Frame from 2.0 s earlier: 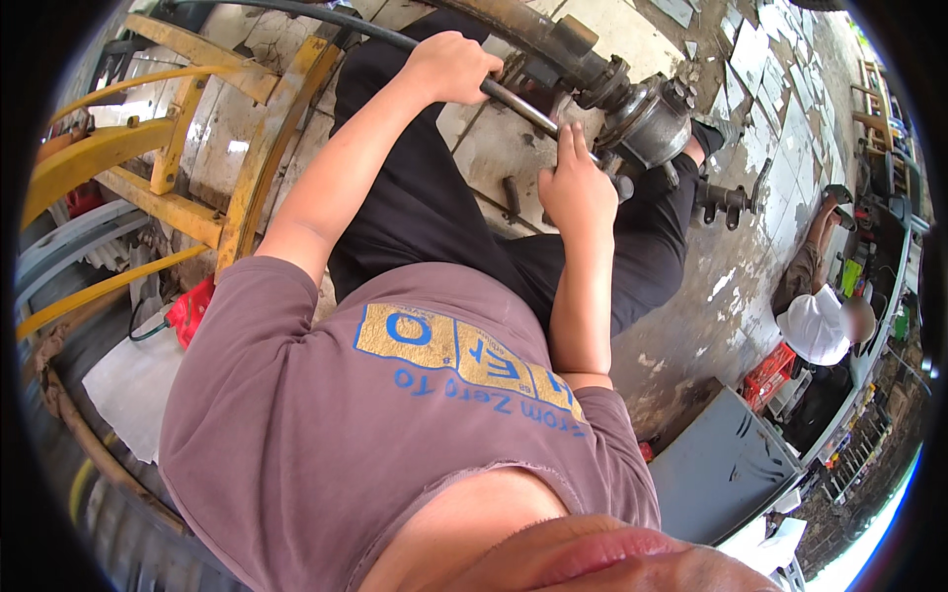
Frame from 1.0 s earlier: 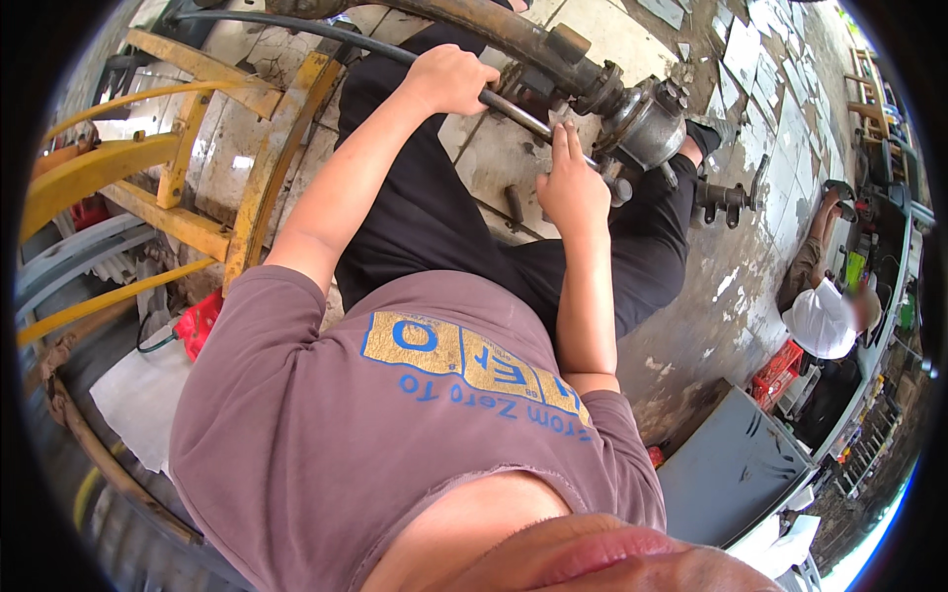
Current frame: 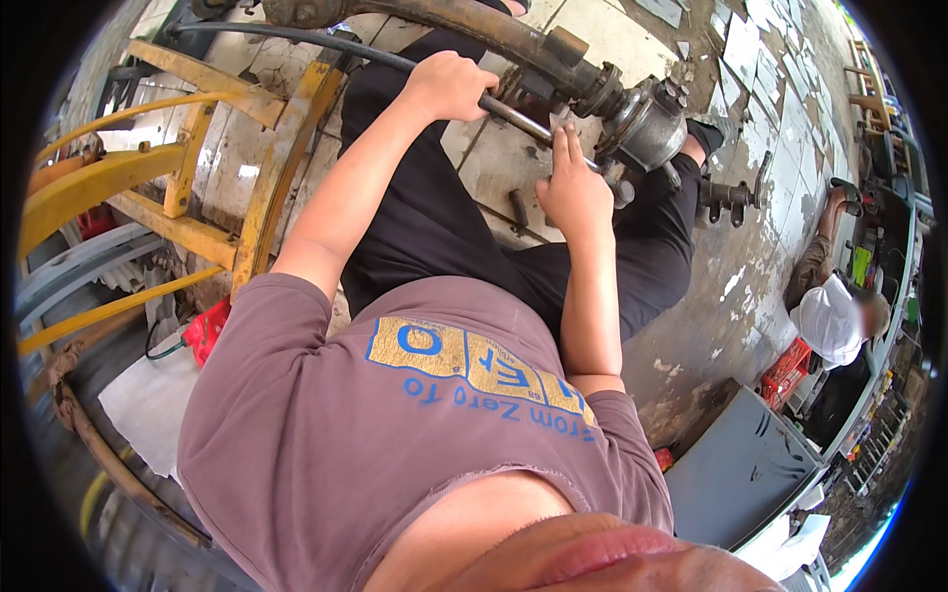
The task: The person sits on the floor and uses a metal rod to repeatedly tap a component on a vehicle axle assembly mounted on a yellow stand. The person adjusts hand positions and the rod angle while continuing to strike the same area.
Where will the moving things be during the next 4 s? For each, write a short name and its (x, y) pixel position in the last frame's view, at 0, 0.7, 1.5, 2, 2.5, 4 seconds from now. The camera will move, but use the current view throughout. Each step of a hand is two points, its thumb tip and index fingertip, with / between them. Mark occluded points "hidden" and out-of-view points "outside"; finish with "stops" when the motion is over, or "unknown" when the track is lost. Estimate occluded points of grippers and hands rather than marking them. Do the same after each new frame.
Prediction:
small piece of sandpaper: (564, 124) (560, 147) (563, 147) (564, 126) (564, 148) (567, 140)

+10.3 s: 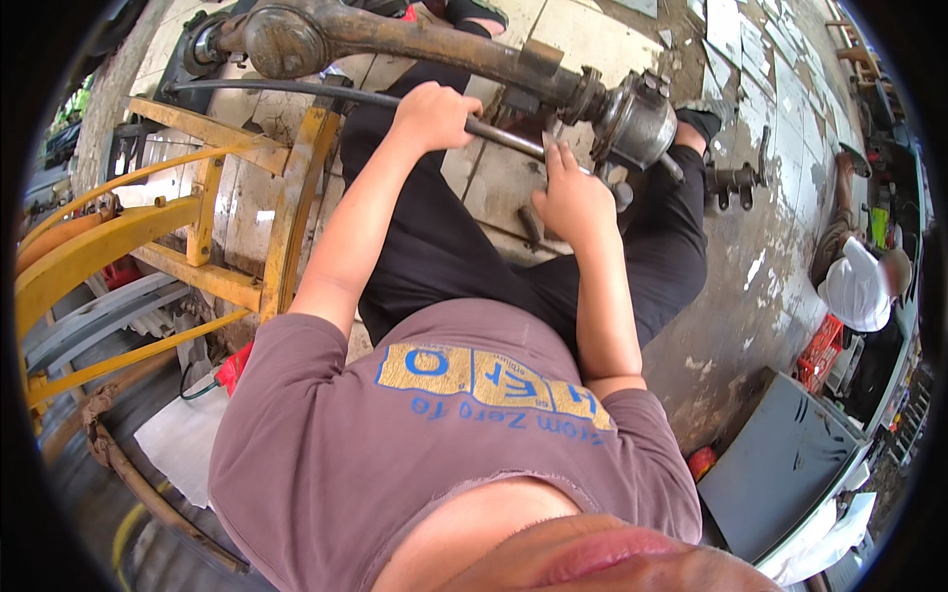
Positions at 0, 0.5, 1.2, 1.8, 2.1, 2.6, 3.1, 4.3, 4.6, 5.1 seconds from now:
small piece of sandpaper: (552, 142) (559, 142) (556, 151) (583, 165) (567, 155) (564, 150) (560, 145) (554, 147) stops
right hand: (543, 196)/(557, 148) (548, 203)/(561, 151) (548, 199)/(560, 151) (579, 203)/(587, 166) (558, 194)/(569, 154) (552, 190)/(566, 151) (542, 192)/(560, 147) (540, 195)/(555, 148) stops

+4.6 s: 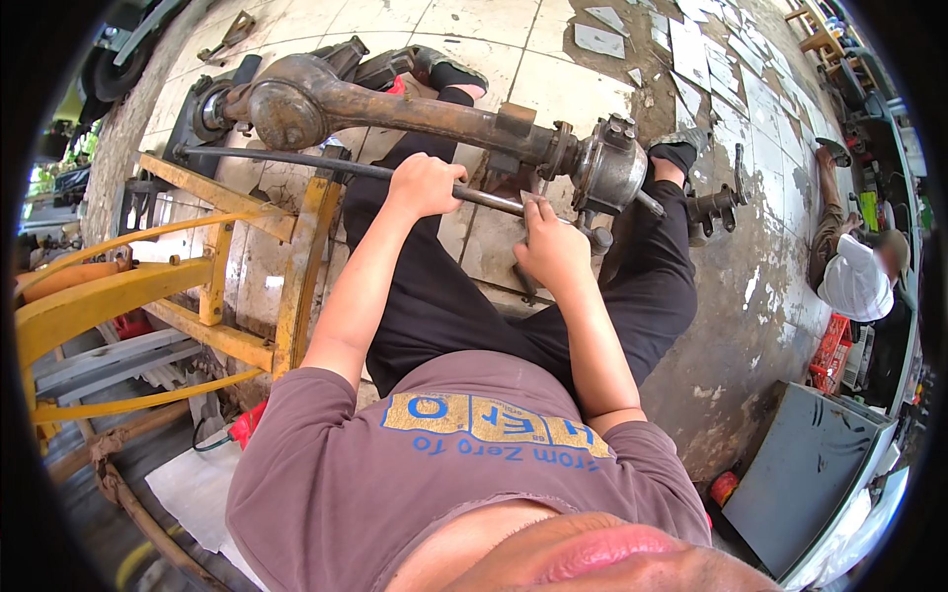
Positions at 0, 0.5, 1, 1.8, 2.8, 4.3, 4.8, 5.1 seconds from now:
small piece of sandpaper: (532, 198) (531, 196) (533, 204) (535, 204) (570, 216) (511, 186) (510, 193) (509, 195)
right hand: (524, 246)/(533, 202) (523, 252)/(530, 202) (531, 254)/(536, 207) (535, 250)/(538, 204) (574, 255)/(568, 222) (511, 247)/(513, 201) stops

